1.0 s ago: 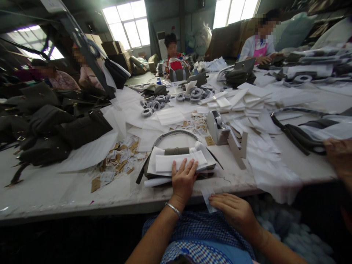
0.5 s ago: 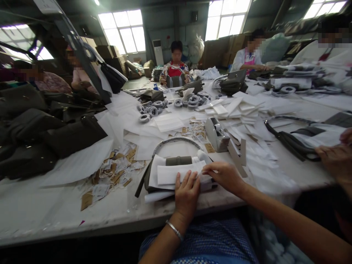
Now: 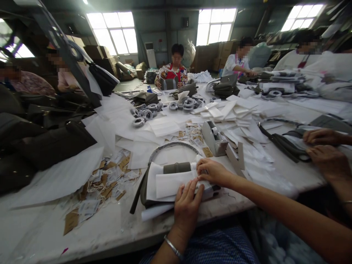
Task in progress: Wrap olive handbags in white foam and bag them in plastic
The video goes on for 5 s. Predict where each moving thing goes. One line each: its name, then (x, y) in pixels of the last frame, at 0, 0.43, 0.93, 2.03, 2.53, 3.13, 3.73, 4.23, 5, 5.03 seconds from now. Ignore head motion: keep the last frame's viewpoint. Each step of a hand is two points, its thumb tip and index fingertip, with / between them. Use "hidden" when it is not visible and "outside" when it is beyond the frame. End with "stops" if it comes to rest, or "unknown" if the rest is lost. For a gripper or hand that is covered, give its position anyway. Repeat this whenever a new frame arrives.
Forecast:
thin translucent foam band: (202, 180) (204, 184) (204, 184) (204, 184) (202, 185) (205, 184) (204, 184) (202, 180) (201, 173) (201, 172)
left hand: (197, 194)/(203, 186) (197, 192)/(201, 184) (197, 192)/(201, 184) (197, 193)/(201, 185) (199, 193)/(200, 185) (197, 192)/(199, 184) (198, 193)/(201, 185) (199, 194)/(200, 187) (187, 197)/(197, 183) (183, 196)/(193, 182)
right hand: (197, 177)/(199, 177) (220, 135)/(218, 136) unknown

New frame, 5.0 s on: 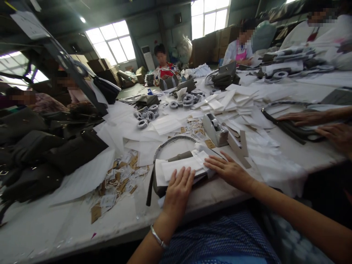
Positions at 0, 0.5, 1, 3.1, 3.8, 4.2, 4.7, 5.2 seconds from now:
olive handbag with white foam padding: (179, 167) (183, 168) (184, 167) hidden (181, 168) (180, 167) (177, 165) (160, 158)
thin translucent foam band: (204, 163) (207, 163) (208, 162) hidden (203, 157) (201, 155) (192, 148) (163, 139)
thin translucent foam band: hidden hidden hidden hidden (247, 208) (251, 202) (207, 166) (189, 164)
left hand: (188, 185)/(195, 172) (175, 188)/(180, 176) (174, 189)/(179, 177) unknown
right hand: (218, 169)/(204, 165) (208, 188)/(206, 187) (197, 192)/(198, 185) (250, 165)/(245, 167) (230, 186)/(222, 178) (237, 179)/(238, 174) (200, 155)/(199, 156) (189, 150)/(191, 144)

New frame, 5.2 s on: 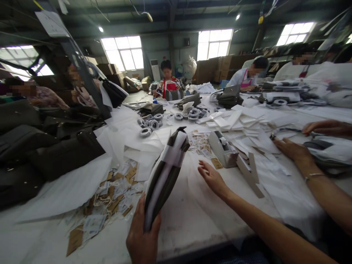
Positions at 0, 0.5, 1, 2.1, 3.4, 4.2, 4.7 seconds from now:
olive handbag with white foam padding: (165, 176) (167, 175) (166, 169) (205, 199) (212, 196) stops
thin translucent foam band: (173, 155) (175, 156) (175, 145) hidden (242, 193) stops
thin translucent foam band: (196, 185) (204, 198) (190, 204) (182, 173) (208, 246) (208, 236) (210, 238)
left hand: (154, 211)/(140, 197) (155, 211)/(142, 197) (155, 205)/(144, 192) (202, 227)/(209, 218) (194, 225)/(195, 212) (195, 226)/(203, 211) (200, 230)/(203, 214)
right hand: (197, 169)/(197, 161) (207, 189)/(208, 176) (183, 193)/(180, 178) (177, 162)/(182, 166) (213, 238)/(198, 237) (183, 184)/(186, 188) (210, 220)/(199, 204)

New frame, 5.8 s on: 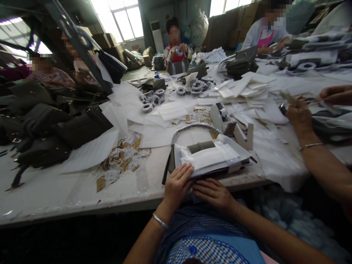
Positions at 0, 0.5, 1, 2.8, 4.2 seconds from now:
olive handbag with white foam padding: (206, 156) (206, 157) (206, 158) (204, 156) (199, 158)
thin translucent foam band: (196, 192) (198, 195) (199, 189) (193, 172) (192, 171)
left hand: (192, 179)/(194, 167) (191, 178)/(194, 167) (191, 178)/(194, 168) (185, 177)/(189, 169) (184, 177)/(189, 169)
right hand: (205, 196)/(195, 194) (208, 209)/(197, 210) (207, 191)/(199, 194) (229, 106)/(227, 111) (216, 179)/(207, 181)

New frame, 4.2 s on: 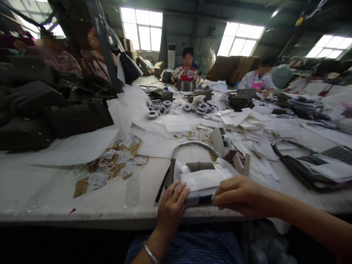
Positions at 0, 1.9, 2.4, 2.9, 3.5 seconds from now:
right hand: (224, 209)/(214, 209) (231, 260)/(225, 262) (193, 190)/(194, 186) (191, 189)/(190, 183) (187, 181)/(187, 171)

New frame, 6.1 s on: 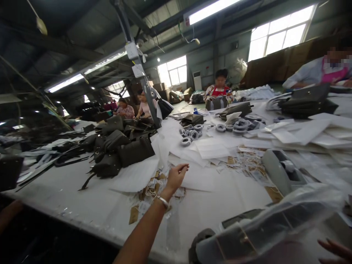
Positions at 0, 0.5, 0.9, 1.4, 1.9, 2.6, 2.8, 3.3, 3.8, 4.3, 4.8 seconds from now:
olive handbag with white foam padding: hidden hidden hidden (279, 246) (294, 263) (273, 219) (272, 216) (266, 215) (265, 214) (263, 217) (262, 218)
coiled strap in white wrap: (186, 142) (187, 141) (201, 144) (238, 208) (276, 224) (243, 170) (247, 177) (240, 175) (241, 174) (242, 177) (250, 178)
brown cardboard strip: hidden hidden outside outside outside (342, 222) (333, 224) outside (318, 216) (277, 218) (279, 198)
left hand: (188, 166)/(188, 165) (193, 143)/(191, 141) (205, 145)/(203, 148) (263, 203)/(249, 221) (297, 245)/(278, 242) (254, 169)/(242, 166) (260, 186)/(248, 181) (249, 184)/(241, 176) (248, 178)/(240, 174) (250, 182)/(249, 173) (255, 189)/(258, 181)

